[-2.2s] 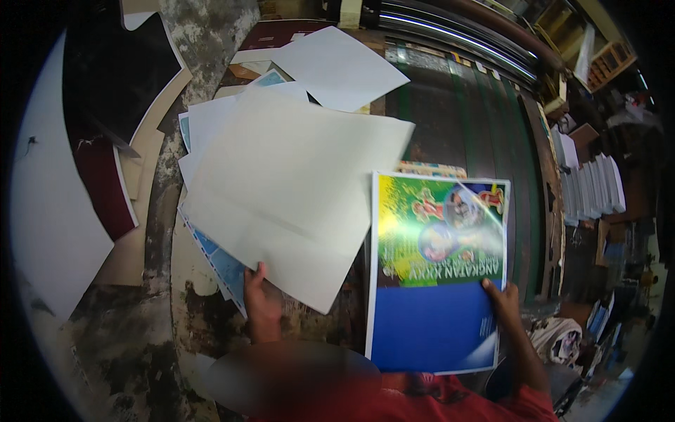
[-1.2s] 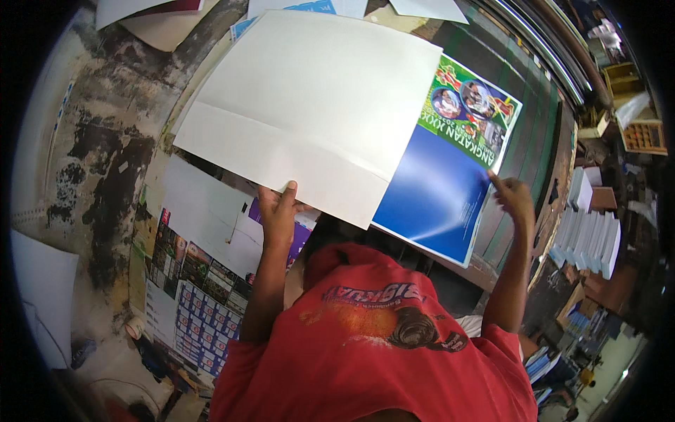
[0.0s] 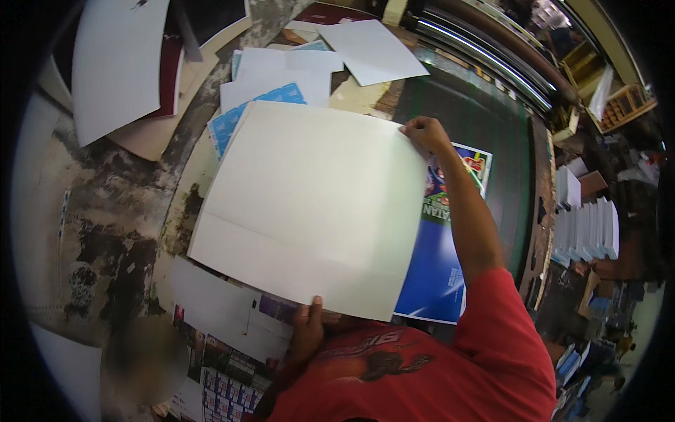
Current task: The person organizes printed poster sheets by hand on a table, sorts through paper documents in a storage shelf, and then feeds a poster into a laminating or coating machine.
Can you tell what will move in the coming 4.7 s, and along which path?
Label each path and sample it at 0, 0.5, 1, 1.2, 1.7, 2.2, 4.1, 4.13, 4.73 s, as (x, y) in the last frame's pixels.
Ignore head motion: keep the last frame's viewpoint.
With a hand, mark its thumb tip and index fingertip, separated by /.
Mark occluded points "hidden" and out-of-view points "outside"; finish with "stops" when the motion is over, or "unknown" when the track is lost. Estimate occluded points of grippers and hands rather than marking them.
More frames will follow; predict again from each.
large cream paper sheet: (314, 209) (321, 211) (316, 211) (299, 246) (245, 322) stops
light blue sheet of printed cards: (248, 111) (248, 111) (248, 111) (248, 111) (248, 111) (248, 111) (228, 165) (225, 169) (203, 242)
white-backed paper sheet: (371, 51) (371, 51) (371, 51) (371, 51) (371, 51) (371, 51) (366, 48) (360, 47) (254, 153)
left hand: (317, 298)/(329, 303) (325, 293)/(336, 299) (320, 293)/(322, 297) (276, 328)/(282, 325) (243, 392)/(233, 397) (251, 377)/(247, 375) (191, 226)/(190, 232) (187, 232)/(187, 239) (174, 296)/(169, 303)
right hand: (404, 130)/(410, 131) (410, 127)/(417, 130) (400, 124)/(408, 128) (428, 106)/(429, 107) (347, 379)/(341, 373) (423, 391)/(407, 383) (358, 62)/(362, 61) (350, 62)/(354, 61) (243, 153)/(259, 134)

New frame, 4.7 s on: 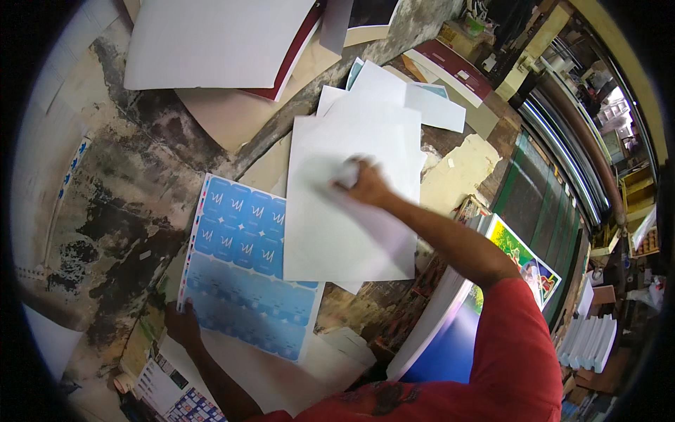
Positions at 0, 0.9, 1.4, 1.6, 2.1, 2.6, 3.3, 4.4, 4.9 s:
light blue sheet of printed cards: (251, 269) (252, 301) (266, 279) (306, 228) (316, 222) (330, 215) stops
white-backed paper sheet: (353, 195) (350, 196) (366, 193) (487, 144) (387, 307) (268, 408) (202, 415) (252, 392) (254, 381)
white-backed paper sheet: (374, 116) (348, 106) (395, 102) (507, 50) (226, 261) (199, 417) outside hidden hidden
left hand: (187, 302)/(178, 306) (203, 336)/(193, 341) (212, 312)/(202, 316) (240, 255)/(222, 257) (281, 369)/(276, 331) outside/(229, 419) outside outside (243, 420)/(243, 415)
right hand: (333, 184)/(355, 167) (383, 143)/(419, 122) (433, 149)/(442, 141) (557, 151)/(555, 142) (552, 300)/(533, 282) (315, 364)/(325, 346) (275, 406)/(267, 368) (330, 397)/(323, 396) (278, 390)/(262, 370)

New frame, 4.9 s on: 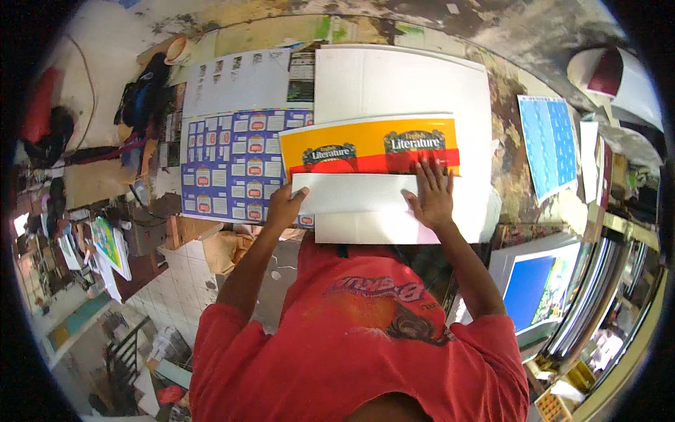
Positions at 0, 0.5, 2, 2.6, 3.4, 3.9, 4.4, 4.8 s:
white-backed paper sheet: (369, 169) (395, 175) (428, 150) hidden hidden hidden hidden hidden
crumpled brown wrapping paper with tape: (261, 237) (261, 237) (261, 237) (261, 237) (261, 237) (261, 237) (261, 237) (286, 195)
left hand: (306, 192)/(304, 188) (262, 142)/(275, 136) (292, 266)/(292, 263) (282, 169)/(282, 166) (302, 75)/(297, 67) (302, 79)/(297, 71) (304, 84)/(298, 77) (302, 167)/(291, 156)
right hand: (412, 194)/(425, 167) (536, 188)/(533, 174) (325, 249)/(325, 247) (323, 197)/(323, 193) (350, 226)/(350, 225) (354, 230)/(354, 230) (357, 234)/(357, 235) (340, 204)/(344, 198)

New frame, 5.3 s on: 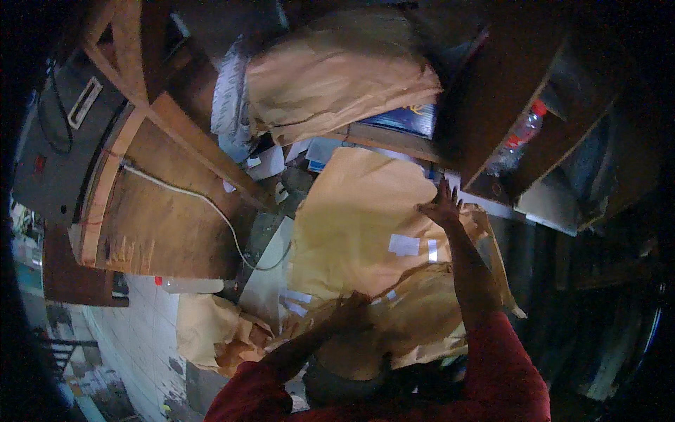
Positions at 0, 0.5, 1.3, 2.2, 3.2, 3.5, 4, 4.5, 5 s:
glossy solid blue sheet: hidden hidden hidden (408, 183) (421, 180) (421, 182) (424, 186) (422, 190) (522, 250)
crumpled brown wrapping paper with tape: (380, 258) (368, 276) hidden (390, 278) stops
left hand: (369, 324)/(365, 297) (367, 276)/(354, 251) unknown
right hand: (414, 213)/(439, 181) (410, 244)/(408, 232) (424, 174)/(425, 173) (414, 167)/(411, 167) (435, 179)/(436, 178) (434, 175)/(434, 170) (428, 172)/(429, 165) (448, 223)/(446, 221) (599, 307)/(590, 290)

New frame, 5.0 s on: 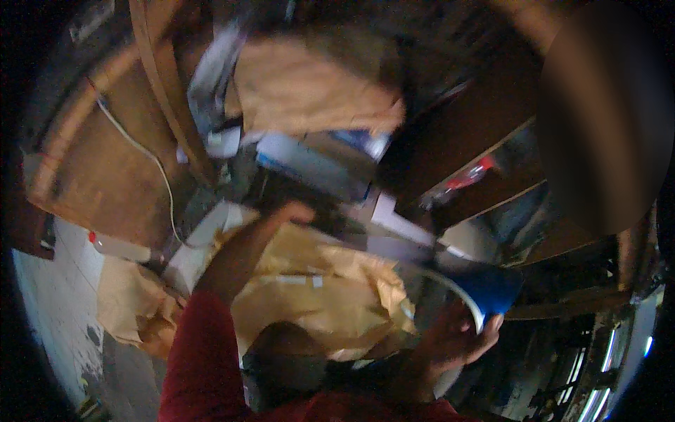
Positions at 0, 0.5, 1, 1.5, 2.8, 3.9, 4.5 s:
large cream paper sheet: hidden (583, 146) (583, 146) (583, 146) (583, 146) (583, 146) (573, 136)
white-backed paper sheet: hidden (614, 197) (614, 197) (614, 197) (614, 197) (614, 197) (585, 211)
glossy solid blue sheet: (432, 269) (594, 392) hidden hidden hidden hidden hidden
left hand: (309, 188)/(301, 179) (485, 387)/(462, 369) unknown

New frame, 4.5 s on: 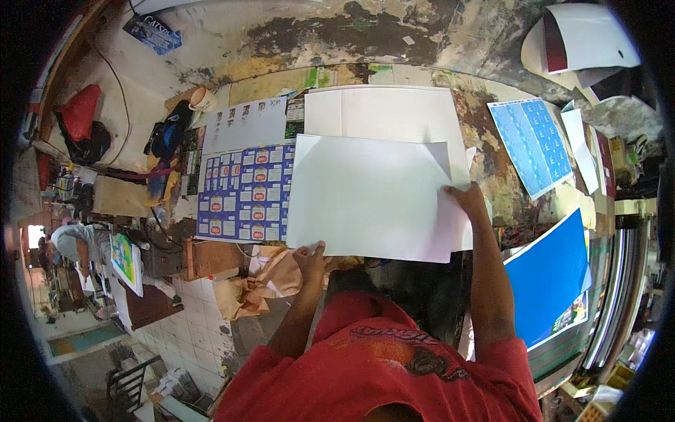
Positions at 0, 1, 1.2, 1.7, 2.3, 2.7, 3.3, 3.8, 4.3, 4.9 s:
large cream paper sheet: (385, 121) (588, 410) outside outside (540, 232) (561, 272) stops
blue and green printed poster: (564, 319) (564, 319) (564, 319) (564, 319) (564, 319) (514, 341) (507, 396) outside outside outside
white-backed paper sheet: (371, 198) (588, 304) (566, 330) (533, 274) (513, 322) (513, 322) (513, 322) (513, 322) hidden hidden
left hand: (321, 245)/(304, 248) (574, 198)/(578, 187) (570, 266)/(573, 255) (557, 226)/(563, 218) (521, 188)/(526, 175) (491, 330)/(534, 310) (500, 318)/(512, 319) outside outside outside
right hand: (448, 189)/(459, 184) (526, 393)/(531, 399) outside outside (505, 327)/(507, 316) (507, 352)/(500, 355) outside outside outside outside

